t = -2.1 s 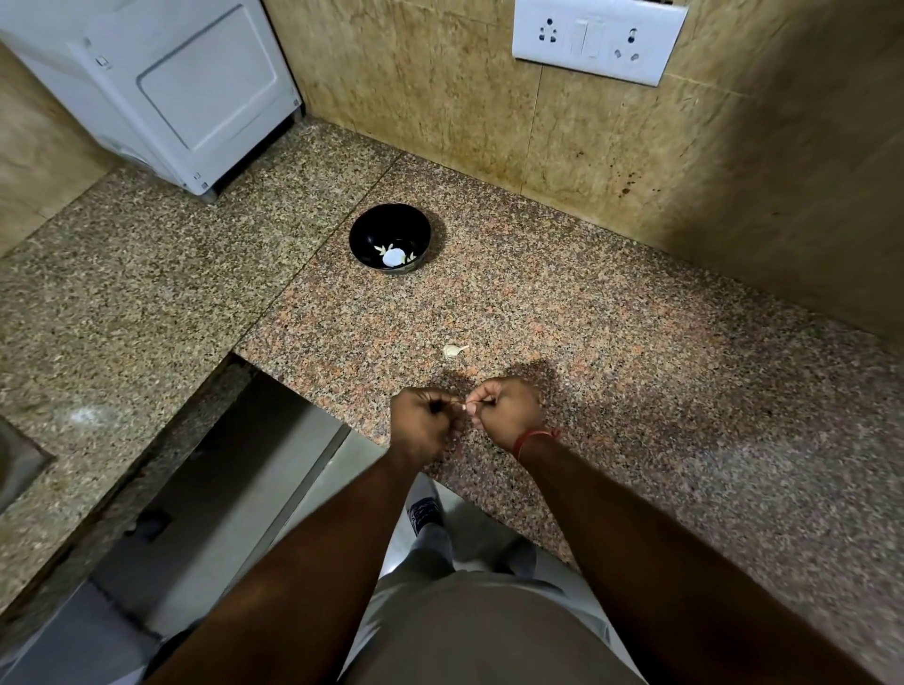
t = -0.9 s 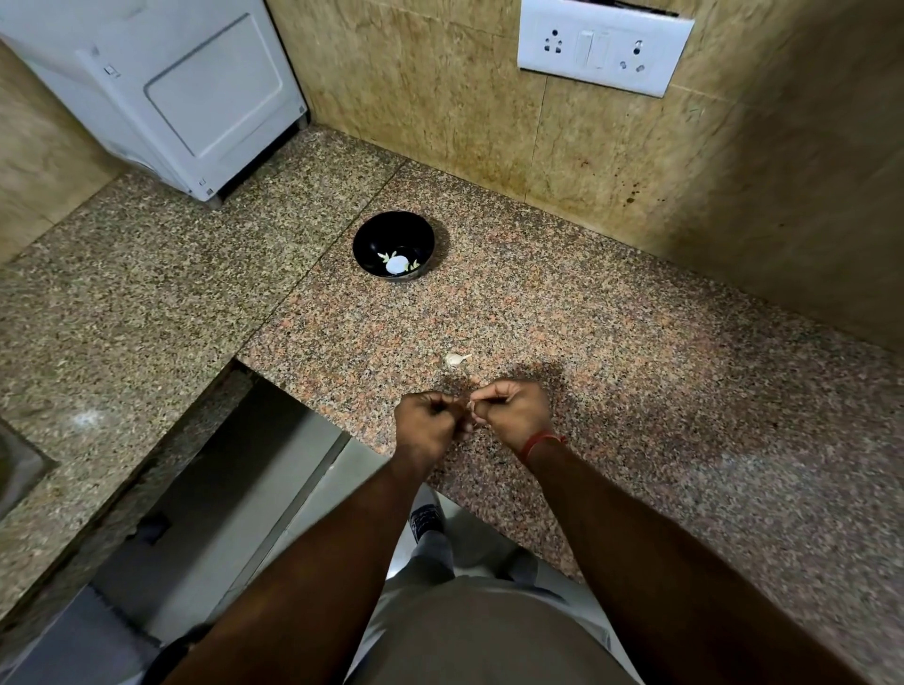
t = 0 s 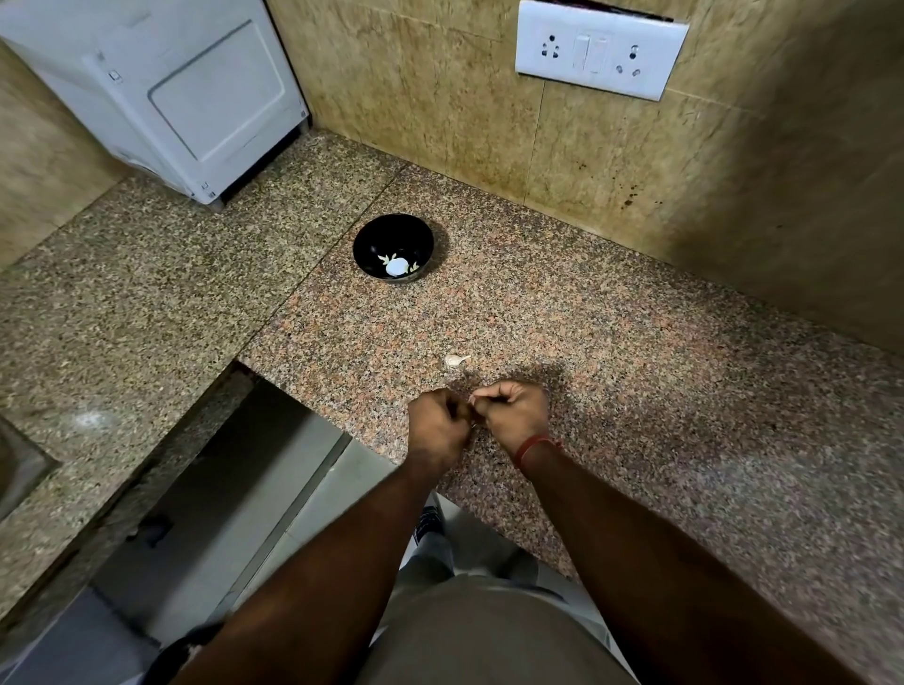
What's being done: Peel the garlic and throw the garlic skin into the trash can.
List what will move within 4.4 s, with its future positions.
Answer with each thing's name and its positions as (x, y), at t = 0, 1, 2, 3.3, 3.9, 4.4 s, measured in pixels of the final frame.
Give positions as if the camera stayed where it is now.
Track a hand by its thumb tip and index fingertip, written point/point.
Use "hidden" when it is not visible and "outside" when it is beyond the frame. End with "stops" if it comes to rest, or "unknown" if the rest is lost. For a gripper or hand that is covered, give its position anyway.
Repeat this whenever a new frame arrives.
small garlic clove: (470, 405) (473, 387) (482, 386) (504, 382) stops
left hand: (461, 418)/(468, 418) (462, 394)/(466, 399) (472, 390)/(477, 397) (496, 381)/(498, 388) (496, 385)/(499, 385) (497, 391)/(499, 393)
right hand: (477, 407)/(475, 397) (484, 393)/(479, 383) (493, 387)/(490, 382) (505, 387)/(507, 382) stops

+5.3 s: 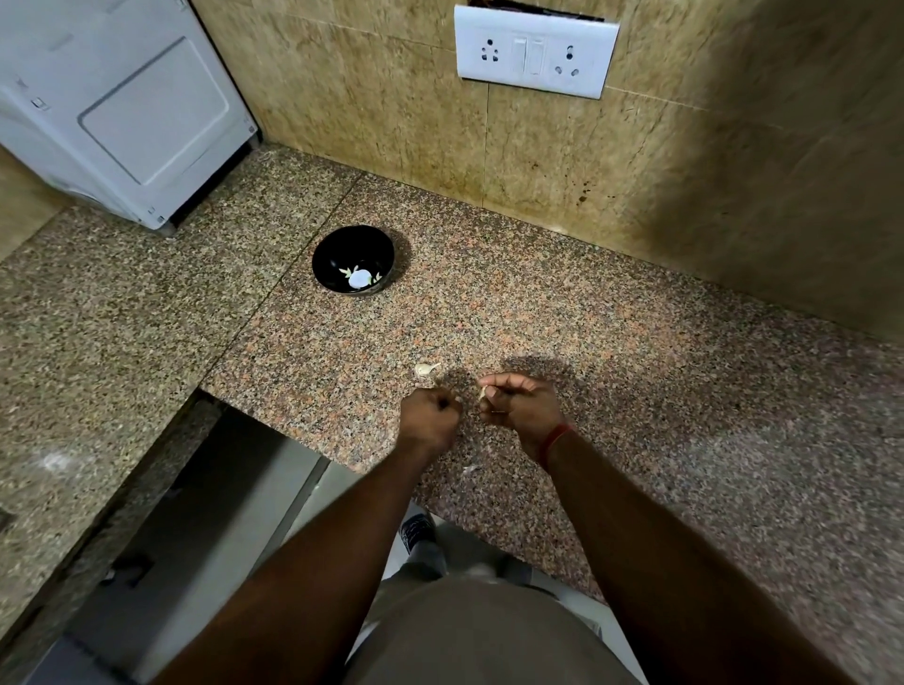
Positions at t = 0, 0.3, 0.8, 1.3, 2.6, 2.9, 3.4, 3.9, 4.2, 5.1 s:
small garlic clove: (483, 393) (488, 399) (484, 399) (500, 410) (494, 403) stops
bits of garlic skin: (456, 400) (462, 407) (470, 410) (456, 421) (421, 498) (363, 536) outside outside outside hidden
left hand: (451, 404)/(456, 421) (455, 410)/(468, 411) (465, 409)/(473, 415) (456, 431)/(459, 428) (421, 497)/(424, 494) (347, 539)/(351, 532) outside outside outside outside
right hand: (488, 396)/(480, 387) (492, 404)/(486, 395) (493, 404)/(490, 403) (500, 409)/(499, 406) (472, 485)/(460, 488) (377, 532)/(378, 528) outside outside outside outside

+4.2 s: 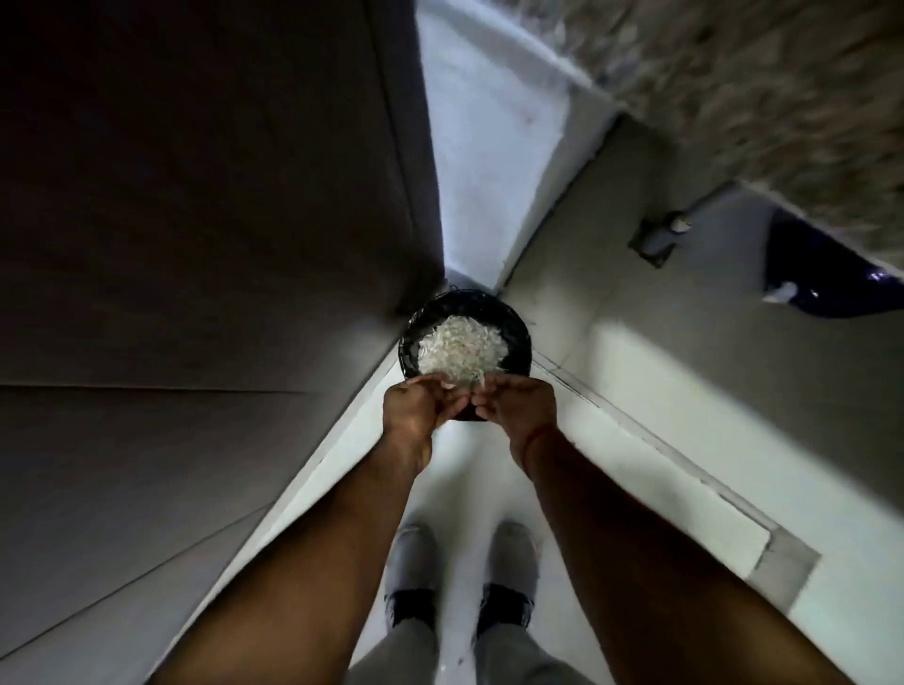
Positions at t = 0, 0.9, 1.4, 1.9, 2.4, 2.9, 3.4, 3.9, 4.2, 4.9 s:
left hand: (444, 400)/(452, 388) (483, 374)/(501, 381) unknown
right hand: (486, 401)/(481, 389) (514, 419)/(523, 384) unknown

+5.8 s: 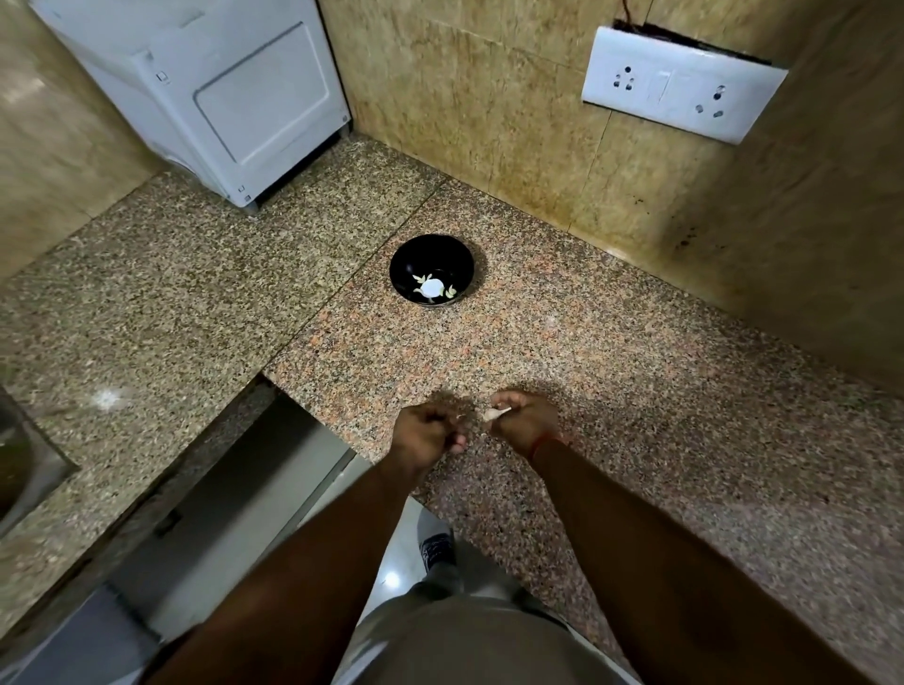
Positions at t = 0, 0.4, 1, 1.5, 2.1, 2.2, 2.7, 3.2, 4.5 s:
small garlic clove: (458, 422) (477, 446) (476, 478) (476, 482) (476, 484) (477, 481) (480, 465) (486, 454) (480, 462)
left hand: (453, 426)/(456, 428) (465, 453)/(475, 446) (466, 473)/(460, 490) (459, 486)/(456, 497) (453, 491)/(458, 492) (457, 491)/(459, 494) (469, 472)/(472, 478) (480, 461)/(482, 465) (473, 465)/(473, 468)
right hand: (488, 428)/(489, 406) (489, 449)/(482, 456) (490, 480)/(493, 487) (493, 488)/(494, 495) (494, 489)/(488, 493) (492, 485)/(488, 493) (492, 470)/(487, 468) (496, 463)/(491, 452) (489, 465)/(485, 457)

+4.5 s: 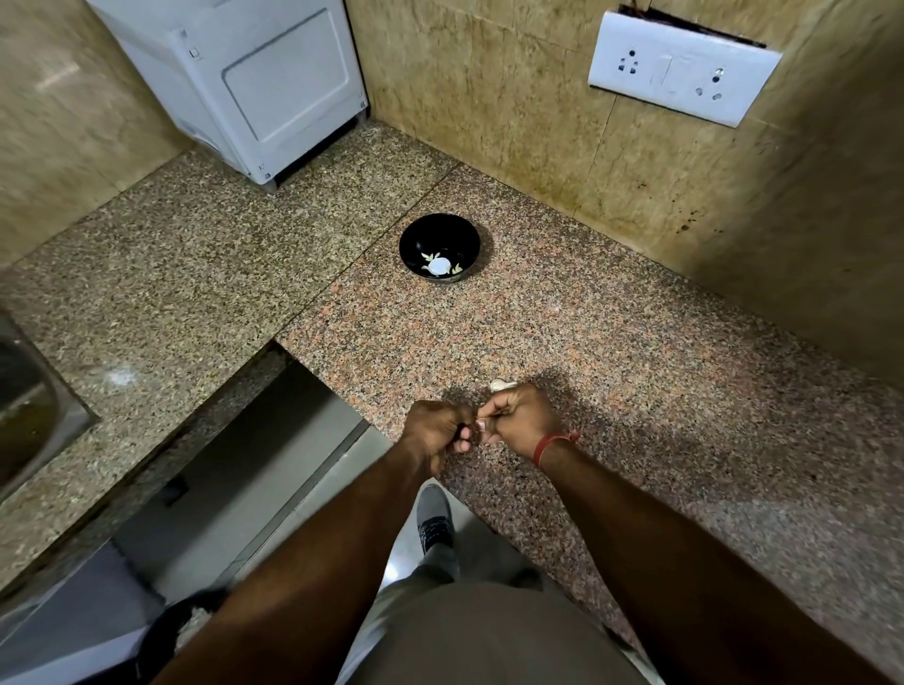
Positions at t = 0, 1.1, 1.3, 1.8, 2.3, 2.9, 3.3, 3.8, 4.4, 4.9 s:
small garlic clove: (477, 422) (484, 406) (482, 407) (484, 406) (485, 406) (489, 405) (489, 406) (485, 404) (482, 398) (487, 390)
left hand: (471, 425)/(471, 427) (474, 415)/(482, 411) (472, 421)/(478, 418) (479, 424)/(479, 422) (479, 421)/(479, 421) (481, 418)/(484, 421) (482, 412)/(484, 412) (479, 416)/(478, 419) (478, 405)/(478, 409) (477, 394)/(478, 398)
right hand: (486, 425)/(482, 417) (493, 421)/(490, 413) (493, 420)/(491, 413) (498, 418)/(490, 410) (501, 417)/(491, 410) (502, 421)/(495, 405) (495, 410)/(496, 398) (492, 410)/(492, 402) (494, 405)/(490, 395) (496, 391)/(494, 386)

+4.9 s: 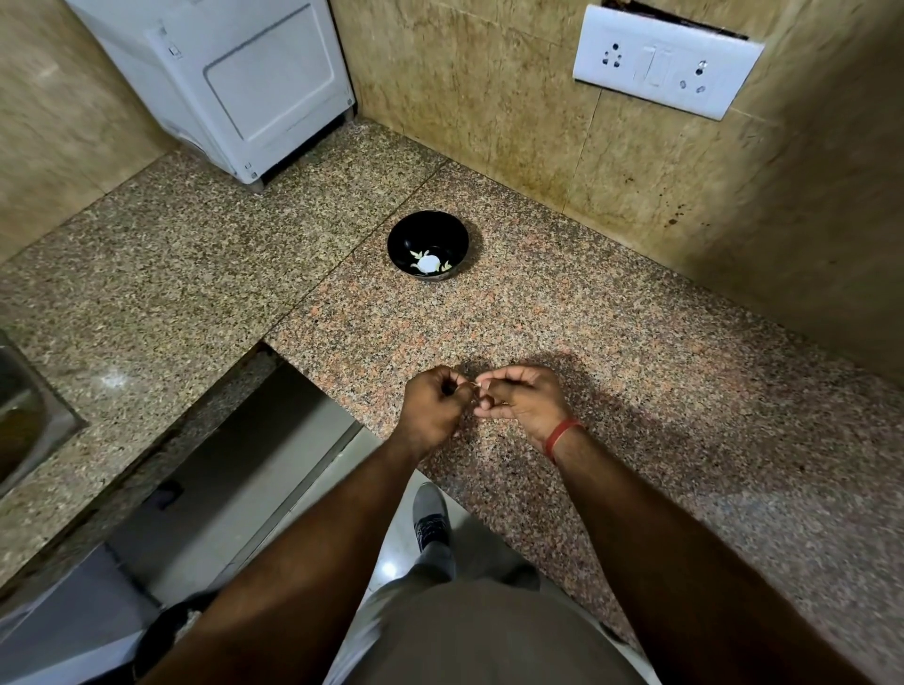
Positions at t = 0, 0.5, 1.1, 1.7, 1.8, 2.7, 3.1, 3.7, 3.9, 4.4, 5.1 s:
small garlic clove: (476, 387) (479, 387) (483, 399) (490, 398) (491, 397) (498, 401) (495, 398) (493, 394) stops
left hand: (466, 391)/(466, 396) (469, 390)/(475, 398) (475, 400)/(475, 406) (486, 397)/(483, 402) (485, 397)/(484, 401) (497, 406)/(495, 406) (490, 404)/(488, 403) (485, 397)/(486, 400) (484, 394)/(485, 397) (485, 398)/(486, 402) (494, 395)/(489, 400)
right hand: (485, 389)/(483, 383) (491, 399)/(487, 387) (489, 411)/(483, 397) (501, 399)/(499, 388) (504, 396)/(503, 387) (510, 407)/(508, 398) (503, 408)/(502, 394) (498, 406)/(498, 391) (499, 402)/(497, 388) (501, 405)/(495, 389) (507, 403)/(501, 393)

